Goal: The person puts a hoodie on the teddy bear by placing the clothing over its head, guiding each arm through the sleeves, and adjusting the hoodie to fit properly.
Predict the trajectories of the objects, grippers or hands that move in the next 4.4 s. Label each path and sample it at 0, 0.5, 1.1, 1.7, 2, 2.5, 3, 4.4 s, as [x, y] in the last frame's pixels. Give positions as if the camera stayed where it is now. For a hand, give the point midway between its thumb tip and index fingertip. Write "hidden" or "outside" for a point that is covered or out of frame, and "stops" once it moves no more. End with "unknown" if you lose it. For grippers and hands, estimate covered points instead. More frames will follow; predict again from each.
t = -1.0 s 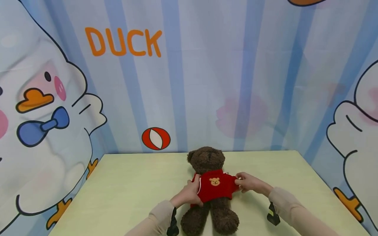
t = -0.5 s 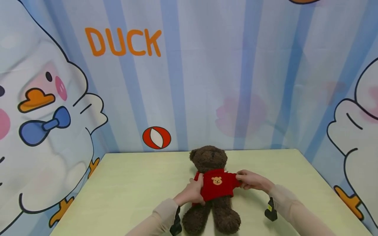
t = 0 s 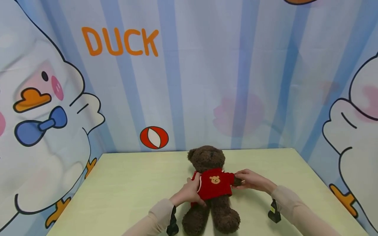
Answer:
left hand: [203, 183] [199, 180] [184, 181] [197, 173] [197, 173] [197, 174] [184, 173] [188, 175]

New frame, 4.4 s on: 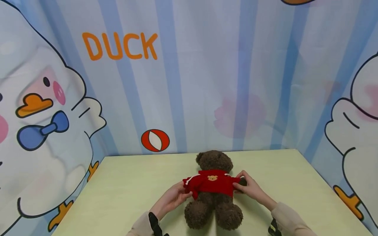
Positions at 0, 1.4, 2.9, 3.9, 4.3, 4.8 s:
red knit hoodie: [213, 183] [215, 186] [214, 188] [217, 190] [217, 194] [212, 194]
right hand: [230, 176] [231, 179] [230, 179] [231, 172] [201, 176] [200, 177]

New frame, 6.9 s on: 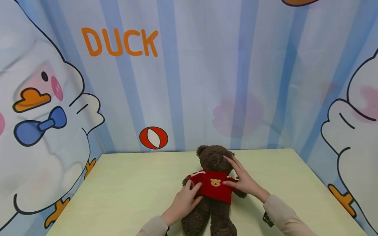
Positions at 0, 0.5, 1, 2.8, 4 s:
red knit hoodie: [213, 186] [211, 183] [211, 176] [211, 173] [210, 177]
left hand: [201, 185] [191, 192] [201, 182] [209, 181] unknown
right hand: [221, 165] [227, 168] [225, 178] [221, 174] [226, 162]

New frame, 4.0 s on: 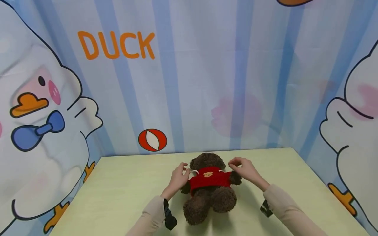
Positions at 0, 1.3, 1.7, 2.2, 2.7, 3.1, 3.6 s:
brown teddy bear: [209, 186] [209, 186] [209, 186] [209, 186] [207, 183] [204, 181] [205, 180]
right hand: [225, 163] [213, 175] [217, 178] [230, 169] [224, 170] [220, 170] [222, 168]

